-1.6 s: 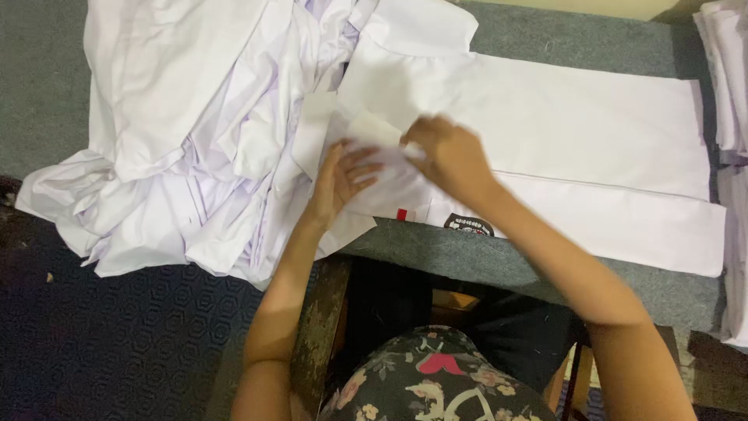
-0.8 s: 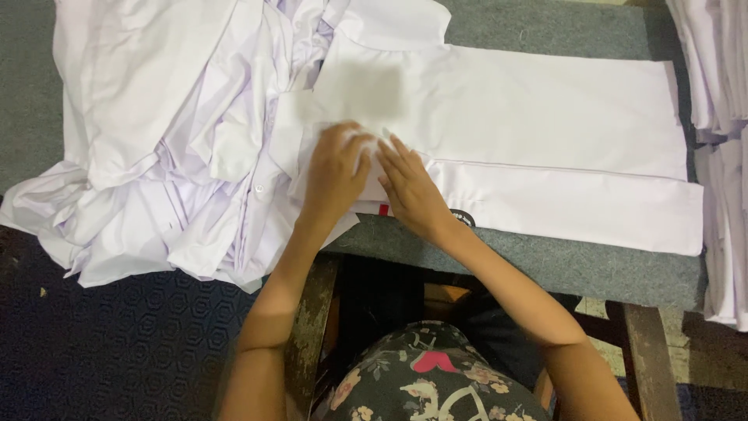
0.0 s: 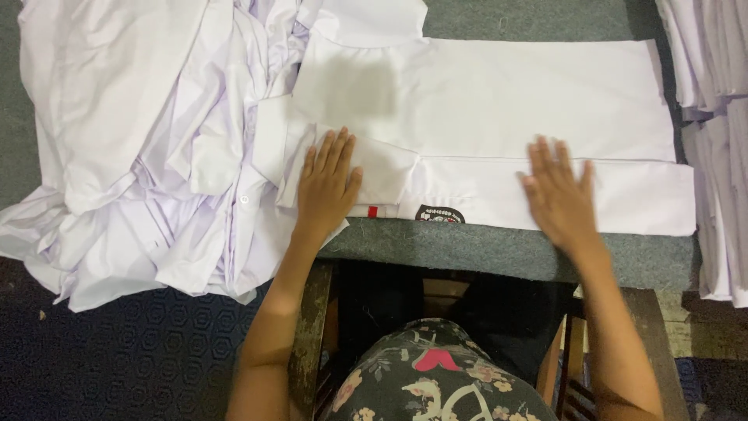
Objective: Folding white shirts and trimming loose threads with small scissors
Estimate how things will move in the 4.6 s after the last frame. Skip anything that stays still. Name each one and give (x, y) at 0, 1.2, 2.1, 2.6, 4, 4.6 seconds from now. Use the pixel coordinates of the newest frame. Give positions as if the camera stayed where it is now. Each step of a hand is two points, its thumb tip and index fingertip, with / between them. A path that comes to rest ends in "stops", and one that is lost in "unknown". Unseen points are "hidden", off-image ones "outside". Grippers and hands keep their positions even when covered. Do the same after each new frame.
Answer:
white shirt with black badge and red patch: (467, 134) (461, 137) (465, 135) (464, 150) (465, 150) (468, 176)
left hand: (358, 169)/(353, 137) (274, 200)/(270, 200) (279, 198)/(267, 207) (258, 204)/(232, 189) (321, 18)/(295, 27) (310, 152)/(304, 129)
right hand: (523, 173)/(528, 143) (663, 226)/(640, 238) (677, 226)/(667, 249) (679, 251)/(698, 245) (623, 68)/(625, 69) (623, 181)/(624, 162)

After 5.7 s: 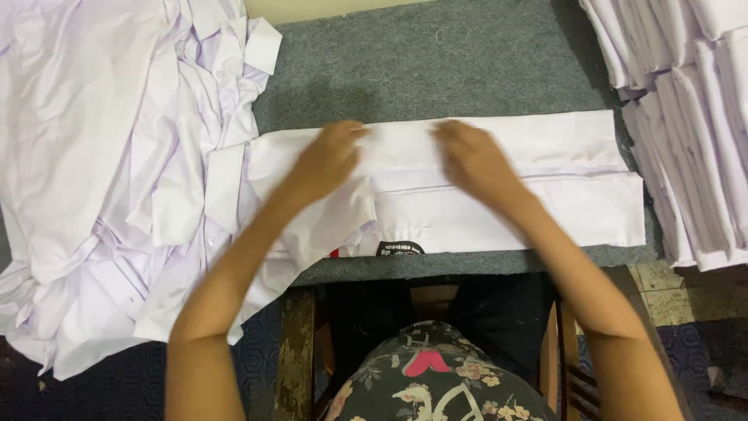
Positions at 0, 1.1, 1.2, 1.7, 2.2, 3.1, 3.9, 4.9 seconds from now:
white shirt with black badge and red patch: (430, 187) (434, 187) (431, 186) (428, 188) (425, 187) (426, 188) (446, 172) (451, 169)
left hand: (357, 152)/(366, 135) (387, 160)/(386, 125) (373, 155)/(370, 123) (252, 141)/(280, 111) (249, 143)/(268, 133) (233, 127)/(254, 119) (249, 109)/(259, 110) (273, 105)/(255, 115)
right hand: (446, 157)/(436, 137) (544, 128)/(554, 106) (543, 128)/(553, 106) (544, 131)/(553, 107) (544, 131)/(553, 107) (545, 134)/(554, 107) (577, 84)/(601, 91) (339, 233)/(330, 200)

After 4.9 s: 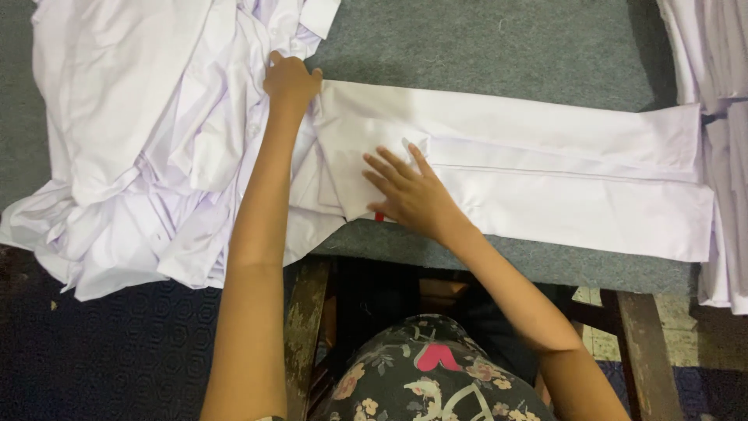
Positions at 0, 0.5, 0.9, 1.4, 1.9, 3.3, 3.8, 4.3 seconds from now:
left hand: (319, 69)/(299, 76) (319, 64)/(305, 78) (363, 135)/(377, 111) (323, 128)/(333, 105) (341, 123)/(330, 98) (392, 120)/(386, 88) (359, 88)/(348, 62) (355, 97)/(334, 66)
right hand: (367, 206)/(364, 172) (375, 216)/(369, 196) (430, 184)/(411, 168) (429, 99)/(429, 100) (417, 105)/(431, 95) (574, 114)/(601, 82) (358, 87)/(357, 69) (392, 112)/(392, 85)

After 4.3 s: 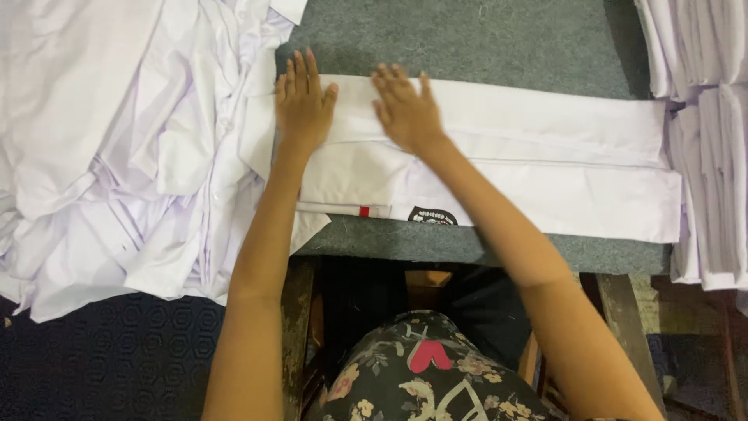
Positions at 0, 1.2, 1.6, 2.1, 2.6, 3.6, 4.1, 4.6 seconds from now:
left hand: (333, 86)/(308, 52) (361, 117)/(355, 75) (325, 167)/(319, 135) (334, 171)/(319, 136) (334, 169)/(319, 135) (459, 83)/(457, 49) (453, 83)/(449, 56) (449, 68)/(444, 35)
right hand: (373, 101)/(372, 72) (436, 150)/(438, 104) (329, 191)/(319, 159) (375, 200)/(370, 166) (493, 193)/(488, 164) (435, 97)/(449, 53) (500, 86)/(514, 51) (608, 91)/(635, 68)

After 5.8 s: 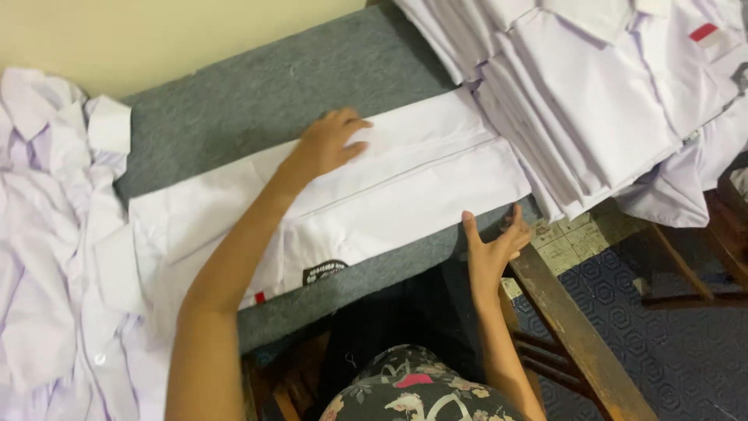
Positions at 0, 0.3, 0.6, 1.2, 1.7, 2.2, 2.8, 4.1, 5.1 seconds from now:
white shirt with black badge and red patch: (327, 205) (327, 210) (326, 213) (298, 216) (290, 215) (281, 220) stops
left hand: (367, 147)/(370, 129) (424, 131)/(435, 94) (419, 119)/(444, 110) (376, 122)/(392, 123) (380, 133)/(398, 116) (370, 169)/(389, 169) (368, 171)/(389, 174) (344, 189)/(347, 191) (360, 154)/(363, 146)
right hand: (464, 217)/(519, 209) (461, 209)/(504, 206) (472, 211)/(489, 200) (426, 230)/(415, 216) (413, 243)/(407, 225) (406, 187)/(410, 172) (399, 200)/(395, 189) (390, 184)/(387, 172) (427, 215)/(444, 232)

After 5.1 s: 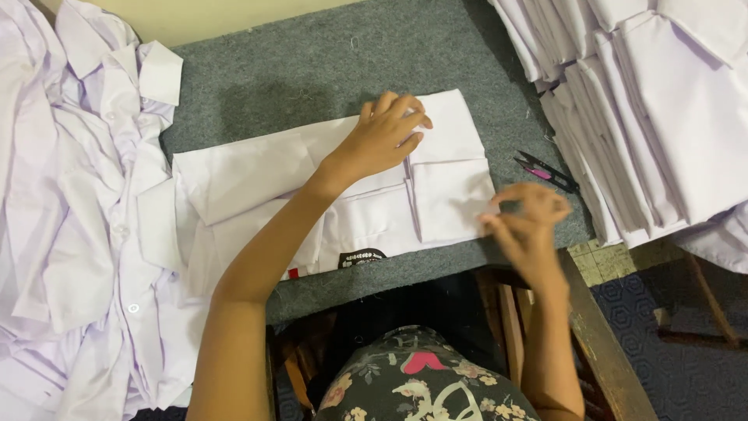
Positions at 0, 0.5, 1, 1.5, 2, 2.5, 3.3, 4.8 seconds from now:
left hand: (417, 140)/(421, 131) (424, 153)/(438, 117) (449, 165)/(441, 165) (433, 175)/(437, 145) (429, 181)/(441, 150) (428, 159)/(439, 139) (417, 162)/(414, 158) (467, 95)/(466, 78)
right hand: (483, 216)/(495, 237) (539, 182)/(548, 189) (494, 195)/(496, 194) (472, 203)/(465, 182) (544, 222)/(502, 220) (455, 184)/(453, 163) (487, 182)/(465, 186) (429, 202)/(428, 164)

